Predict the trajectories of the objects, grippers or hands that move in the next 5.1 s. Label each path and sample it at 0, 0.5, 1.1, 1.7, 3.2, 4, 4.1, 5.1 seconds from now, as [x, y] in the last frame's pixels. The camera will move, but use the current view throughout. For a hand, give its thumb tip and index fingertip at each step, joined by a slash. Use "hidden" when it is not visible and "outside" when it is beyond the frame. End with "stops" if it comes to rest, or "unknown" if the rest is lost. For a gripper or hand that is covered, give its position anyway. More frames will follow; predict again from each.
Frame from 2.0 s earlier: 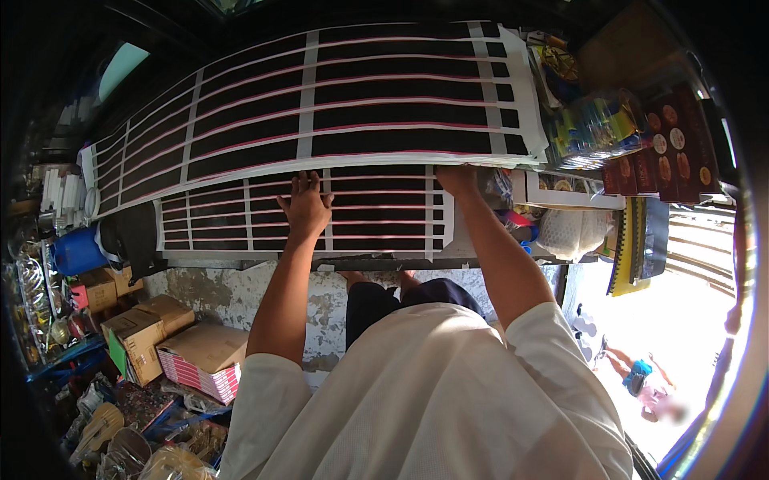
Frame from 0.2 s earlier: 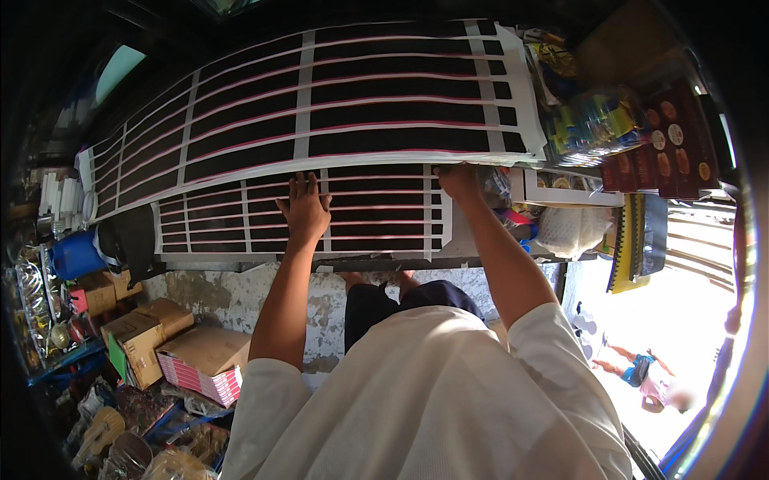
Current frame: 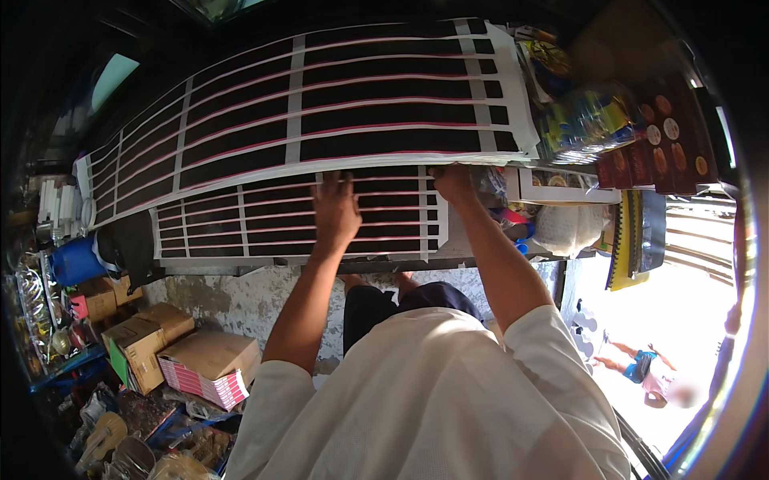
left hand: [354, 195]/[348, 173] [411, 176]/[414, 163] [422, 165]/[422, 152] [428, 164]/[439, 139] [295, 259]/[288, 239] stops
right hand: [431, 174]/[434, 169] [435, 172]/[435, 162] [433, 173]/[435, 163] [430, 176]/[432, 158] [452, 214]/[452, 206] [450, 215]/[450, 209] [453, 218]/[453, 213] [453, 221]/[452, 215]

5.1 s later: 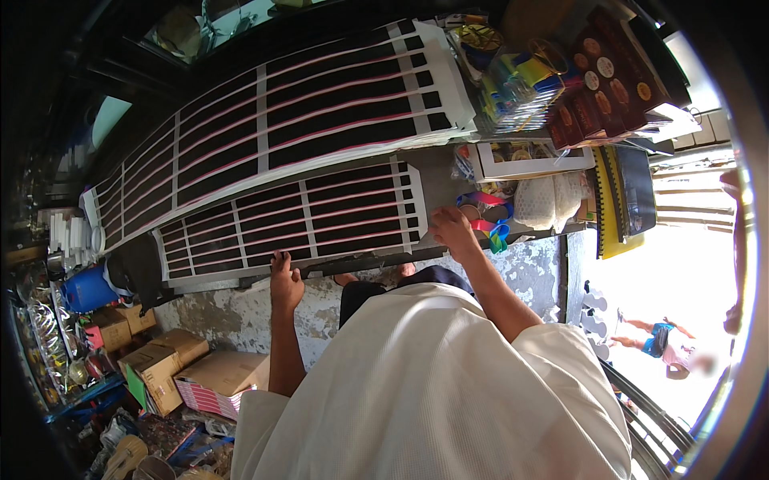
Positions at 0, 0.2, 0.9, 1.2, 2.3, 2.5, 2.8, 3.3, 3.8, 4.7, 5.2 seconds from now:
left hand: [295, 270]/[286, 252] [295, 270]/[286, 252] [295, 271]/[286, 252] [296, 271]/[287, 252] [298, 269]/[288, 251] [298, 269]/[288, 251] [299, 270]/[288, 250] [301, 269]/[287, 252] [301, 268]/[287, 251] [403, 244]/[396, 210] [407, 245]/[403, 219]
right hand: [433, 215]/[433, 211] [431, 215]/[431, 213] [407, 203]/[421, 203] [406, 196]/[419, 198] [399, 169]/[392, 156] [398, 168]/[393, 158] [390, 165]/[393, 159] [407, 225]/[414, 214] [409, 230]/[419, 217] [410, 224]/[420, 214] [409, 219]/[420, 211]

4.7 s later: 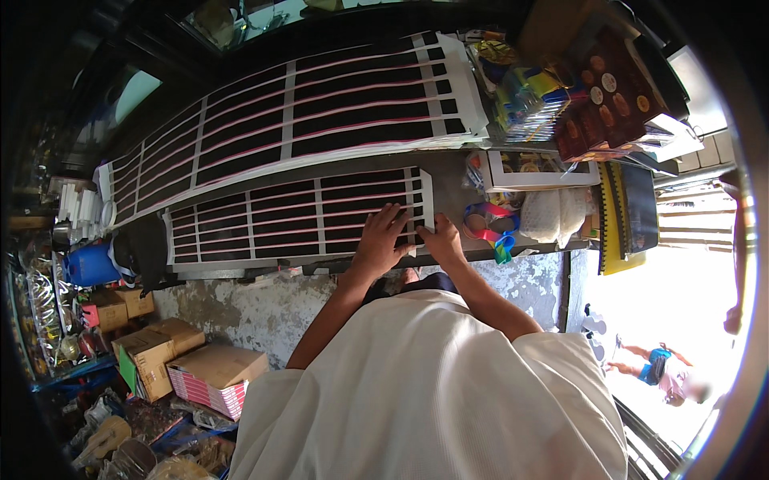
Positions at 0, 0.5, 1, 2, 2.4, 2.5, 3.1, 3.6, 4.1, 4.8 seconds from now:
long black sheet with pink and white stripes: [288, 220] [289, 219] [275, 219] [292, 215] [295, 202] [295, 202] [266, 223] [285, 256] [224, 238] [126, 206]
left hand: [410, 248]/[406, 214] [414, 249]/[412, 224] [415, 247]/[420, 222] [118, 232]/[107, 225] [105, 223]/[100, 219] [106, 224]/[98, 221] [193, 245]/[190, 247] [220, 245]/[223, 238] [159, 280]/[164, 274] [59, 212]/[63, 205]
right hand: [418, 230]/[428, 221] [418, 225]/[428, 219] [428, 215]/[430, 214] [480, 222]/[480, 219] [481, 232]/[489, 225] [481, 228]/[488, 227] [476, 208]/[486, 200] [581, 241]/[592, 241] [564, 236]/[587, 230] unknown

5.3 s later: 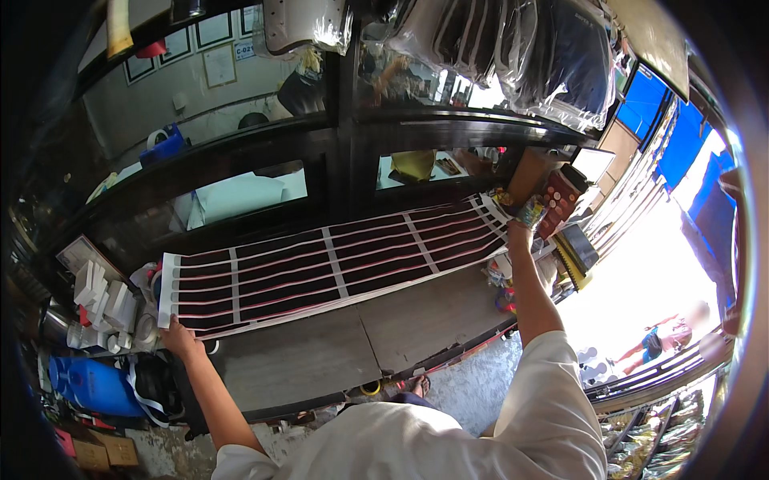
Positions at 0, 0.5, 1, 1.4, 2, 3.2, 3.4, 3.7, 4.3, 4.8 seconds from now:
left hand: [172, 314]/[166, 309] [174, 323]/[171, 319] [171, 320]/[164, 316] [179, 320]/[163, 311] [254, 328]/[241, 310] [294, 385]/[283, 370] [320, 429]/[309, 421] [334, 459]/[330, 461] [320, 460]/[324, 462] [325, 461]/[324, 463]
right hand: [509, 220]/[507, 221] [513, 225]/[508, 219] [511, 234]/[508, 226] [487, 237]/[492, 224] [412, 284]/[414, 262] [358, 262]/[355, 239] [344, 261]/[340, 237] [342, 260]/[339, 235] [333, 260]/[333, 234] [337, 261]/[335, 231]

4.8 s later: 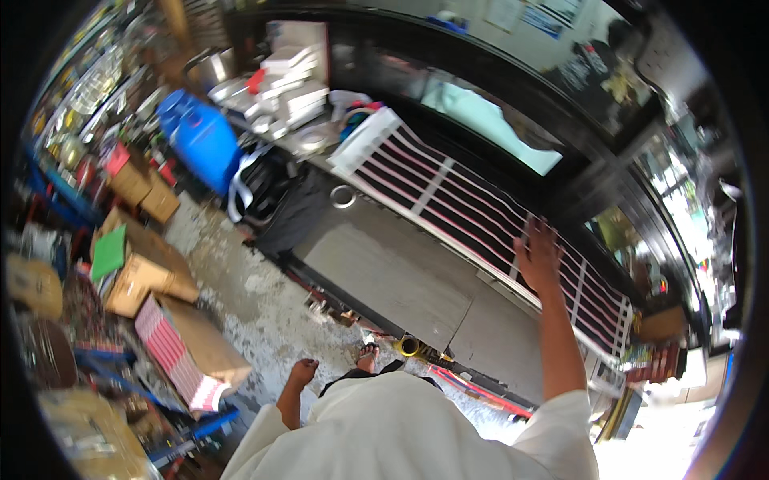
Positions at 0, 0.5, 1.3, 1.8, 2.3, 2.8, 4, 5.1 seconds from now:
long red sheet with white lettering: [172, 352] [172, 352] [172, 352] [173, 352] [177, 369] [167, 372] [169, 370] [151, 372]
left hand: [319, 362]/[315, 362] [345, 434]/[341, 436] [295, 451]/[297, 451] [219, 407]/[216, 411] [230, 417]/[228, 415] [199, 417]/[198, 418] [184, 414]/[187, 419] [189, 414]/[191, 410]
right hand: [517, 241]/[532, 219] [538, 244]/[552, 230] [408, 417]/[406, 405] [368, 436]/[377, 430] [368, 450]/[378, 445] [359, 452]/[367, 448] [347, 448]/[356, 444] [200, 393]/[210, 393]

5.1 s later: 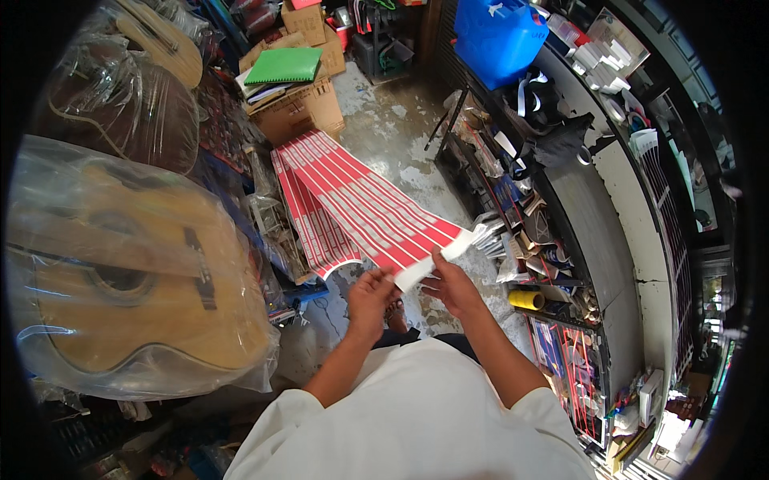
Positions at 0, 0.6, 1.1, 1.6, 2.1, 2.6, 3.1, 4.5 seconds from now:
long red sheet with white lettering: [354, 200] [457, 246] [687, 363] [696, 414] [702, 405] [685, 424] [642, 393] [645, 304]
left hand: [390, 275]/[390, 269] [406, 250]/[420, 253] [514, 257]/[516, 270] [559, 370]/[553, 368] [608, 424]/[630, 419] [592, 408]/[595, 409] [586, 307]/[578, 308] [575, 239]/[583, 223]
right hand: [432, 253]/[420, 259] [529, 309]/[523, 298] [632, 452]/[651, 431] [641, 472]/[645, 461] [662, 466]/[667, 456] unknown

